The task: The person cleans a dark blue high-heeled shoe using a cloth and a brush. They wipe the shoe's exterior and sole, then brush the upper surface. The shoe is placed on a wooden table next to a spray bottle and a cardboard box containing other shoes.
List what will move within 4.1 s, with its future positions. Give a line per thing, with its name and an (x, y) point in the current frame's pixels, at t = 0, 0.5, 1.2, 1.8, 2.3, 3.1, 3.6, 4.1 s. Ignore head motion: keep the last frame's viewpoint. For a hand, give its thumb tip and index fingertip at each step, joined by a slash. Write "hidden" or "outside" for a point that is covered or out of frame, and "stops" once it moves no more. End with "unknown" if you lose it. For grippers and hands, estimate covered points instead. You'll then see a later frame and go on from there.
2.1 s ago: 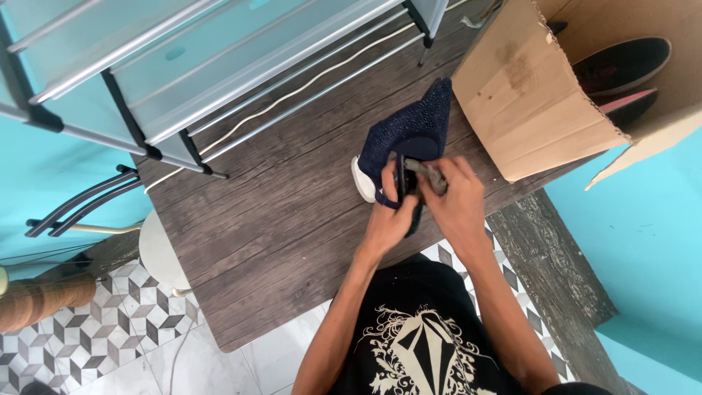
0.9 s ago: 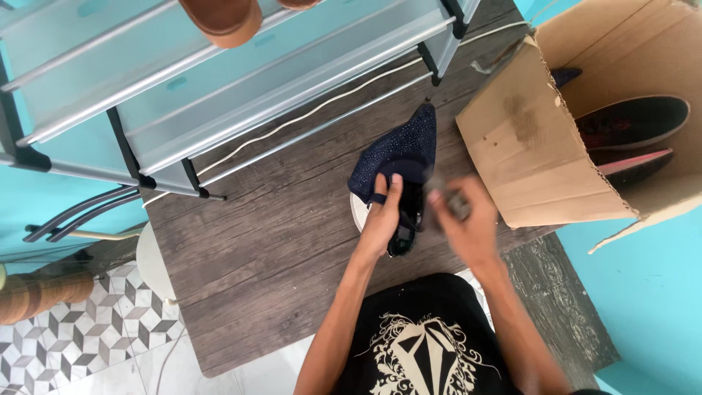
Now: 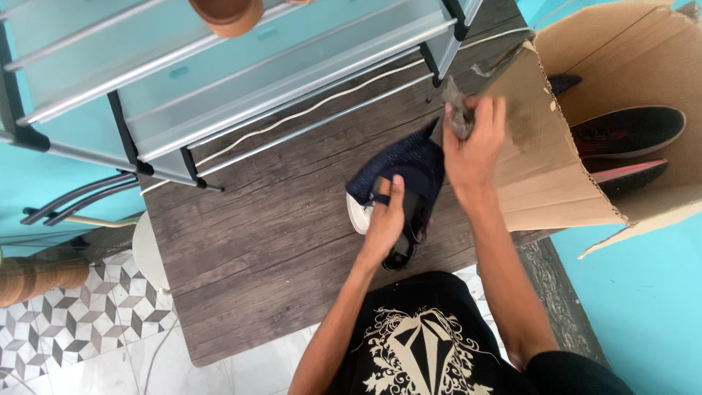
dark blue high-heeled shoe: (408, 187) (401, 189) (405, 200) (403, 196) (389, 173) (398, 194) (391, 182) (396, 196)
grey-brown cloth: (456, 112) (465, 124) (432, 124) (434, 118) (423, 203) (412, 153) (399, 194) (405, 172)
left hand: (395, 183)/(405, 180) (402, 178)/(387, 167) (407, 189)/(400, 185) (404, 180)/(386, 184) (385, 174)/(382, 167) (375, 190)/(419, 182) (364, 175)/(405, 178) (379, 192)/(397, 190)
right hand: (448, 116)/(463, 114) (453, 118)/(465, 125) (442, 137)/(452, 134) (447, 130)/(447, 133) (411, 204)/(418, 203) (419, 159)/(424, 147) (405, 208)/(401, 190) (405, 189)/(413, 180)

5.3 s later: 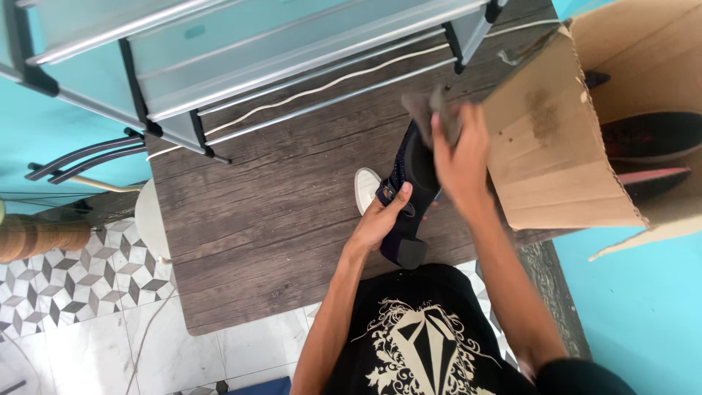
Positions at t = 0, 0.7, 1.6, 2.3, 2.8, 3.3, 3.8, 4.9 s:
dark blue high-heeled shoe: (412, 189) (401, 186) (399, 183) (403, 200) (367, 196) (350, 200) (353, 209) (321, 218)
grey-brown cloth: (431, 114) (418, 147) (429, 156) (433, 142) (379, 224) (358, 222) (374, 200) (342, 232)
left hand: (407, 186)/(423, 190) (394, 184)/(401, 185) (390, 181)/(402, 183) (390, 194)/(402, 203) (349, 203)/(368, 201) (331, 208)/(351, 207) (343, 214)/(369, 231) (312, 216)/(337, 211)
right hand: (435, 120)/(445, 116) (413, 160)/(426, 159) (423, 165)/(440, 168) (432, 148)/(450, 149) (373, 233)/(386, 234) (357, 242)/(364, 227) (367, 213)/(378, 206) (331, 232)/(349, 225)

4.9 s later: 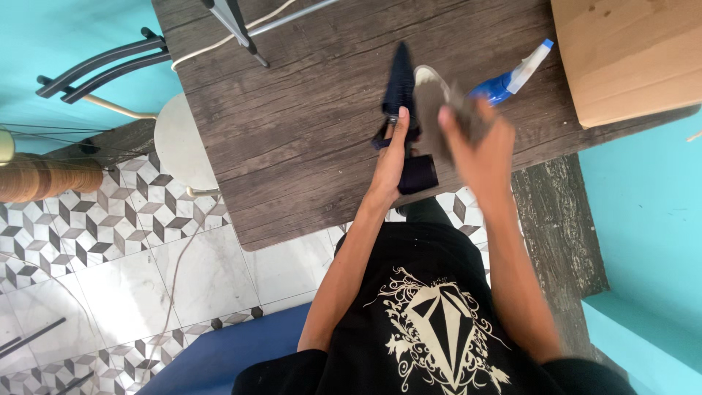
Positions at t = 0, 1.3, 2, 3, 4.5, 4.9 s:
dark blue high-heeled shoe: (401, 118) (382, 130) (418, 117) (429, 83) (447, 99) (456, 100)
grey-brown cloth: (450, 118) (452, 151) (473, 127) (461, 151) (459, 157) (477, 151)
left hand: (400, 111)/(414, 114) (405, 123)/(379, 122) (411, 126)/(431, 128) (424, 131)/(418, 157) (434, 137)/(439, 164) (428, 126)/(431, 160)
right hand: (440, 116)/(453, 112) (449, 151)/(463, 158) (469, 127)/(474, 129) (457, 148)/(468, 153) (435, 167)/(441, 160) (448, 161)/(465, 153)

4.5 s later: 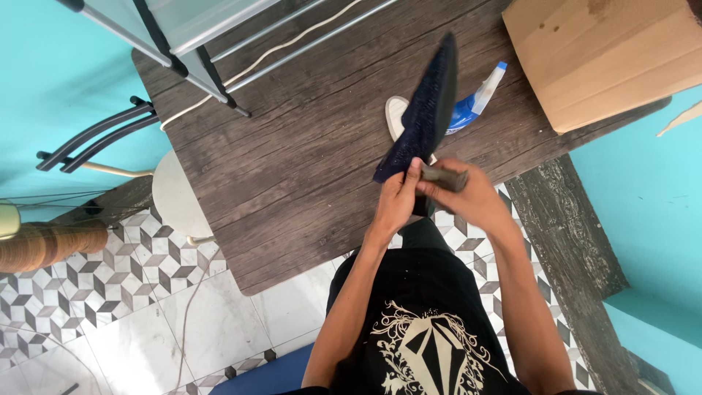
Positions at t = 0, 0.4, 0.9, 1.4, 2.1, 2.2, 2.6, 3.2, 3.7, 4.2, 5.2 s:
dark blue high-heeled shoe: (424, 123) (433, 122) (450, 121) (478, 121) (493, 92) (480, 87) (488, 90) (483, 82) (495, 101) (490, 109) (463, 97)
grey-brown cloth: (442, 177) (458, 168) (486, 92) (512, 49) (545, 78) (521, 119) (546, 46) (535, 41) (553, 5) (545, 20) (515, 80)
left hand: (417, 159)/(427, 183) (410, 150)/(418, 180) (435, 142)/(467, 160) (467, 130)/(493, 155) (485, 119)/(504, 129) (472, 111)/(486, 136) (482, 111)/(491, 140) (474, 103)/(492, 125) (489, 116)/(500, 149) (492, 115)/(499, 146) (463, 110)/(467, 147)
right hand: (421, 189)/(426, 180) (432, 181)/(448, 172) (469, 105)/(490, 81) (493, 63)/(511, 58) (530, 70)/(545, 70) (503, 119)/(522, 115) (532, 47)/(540, 49) (521, 41)/(532, 40) outside/(553, 3) (524, 27)/(538, 26) (496, 81)/(509, 81)

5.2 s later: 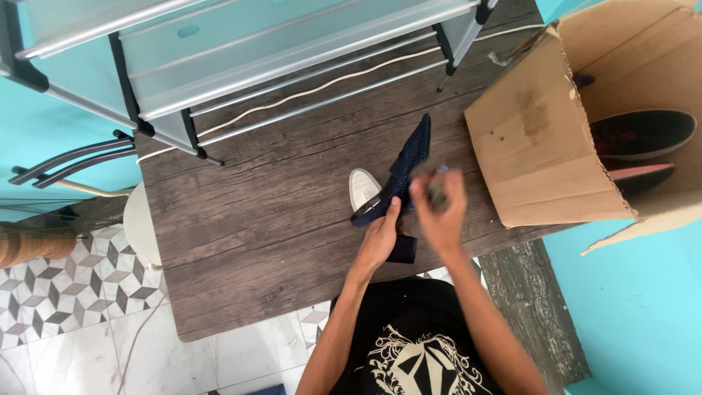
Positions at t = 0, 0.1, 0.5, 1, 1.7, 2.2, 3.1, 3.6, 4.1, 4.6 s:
dark blue high-heeled shoe: (400, 184) (399, 181) (408, 188) (414, 190) (425, 194) (425, 197) (411, 168) (401, 172) (388, 159) (387, 153)
grey-brown cloth: (431, 188) (423, 194) (457, 128) (477, 134) (494, 136) (484, 136) (417, 212) (418, 204) (414, 189) (410, 206)
left hand: (395, 198)/(404, 228) (393, 197)/(402, 215) (413, 212)/(401, 213) (423, 225)/(394, 182) (433, 229)/(420, 190) (432, 228)/(416, 184) (397, 186)/(394, 161) (390, 189)/(395, 189) (381, 179)/(377, 164) (389, 167)/(412, 179)
right hand: (413, 186)/(427, 186) (403, 193)/(417, 200) (439, 127)/(453, 129) (461, 126)/(477, 135) (478, 130)/(488, 136) (470, 130)/(485, 134) (411, 216)/(410, 200) (412, 211)/(416, 197) (403, 192)/(411, 185) (413, 218)/(409, 198)

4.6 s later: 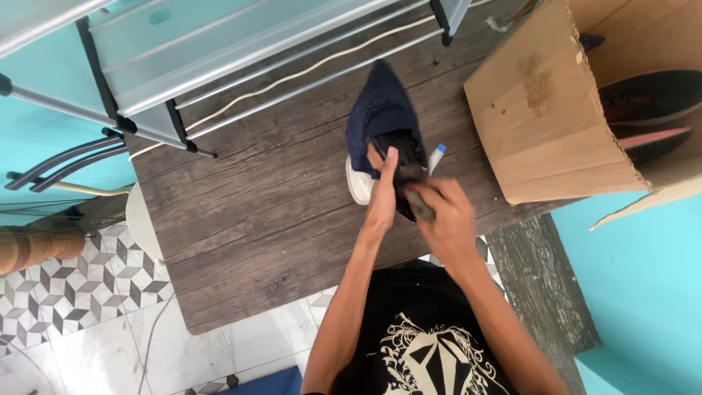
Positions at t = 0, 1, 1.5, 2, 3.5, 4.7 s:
dark blue high-heeled shoe: (387, 137) (400, 128) (409, 132) (403, 137) (230, 144) outside
grey-brown cloth: (414, 192) (421, 223) (419, 222) (434, 212) (379, 208) (379, 208)
left hand: (389, 152)/(414, 162) (409, 140)/(426, 155) (411, 144)/(389, 131) (401, 148)/(390, 134) (253, 175)/(240, 152) outside
right hand: (417, 204)/(412, 183) (422, 226)/(425, 207) (421, 230)/(428, 220) (431, 214)/(442, 216) (279, 250)/(289, 166) outside

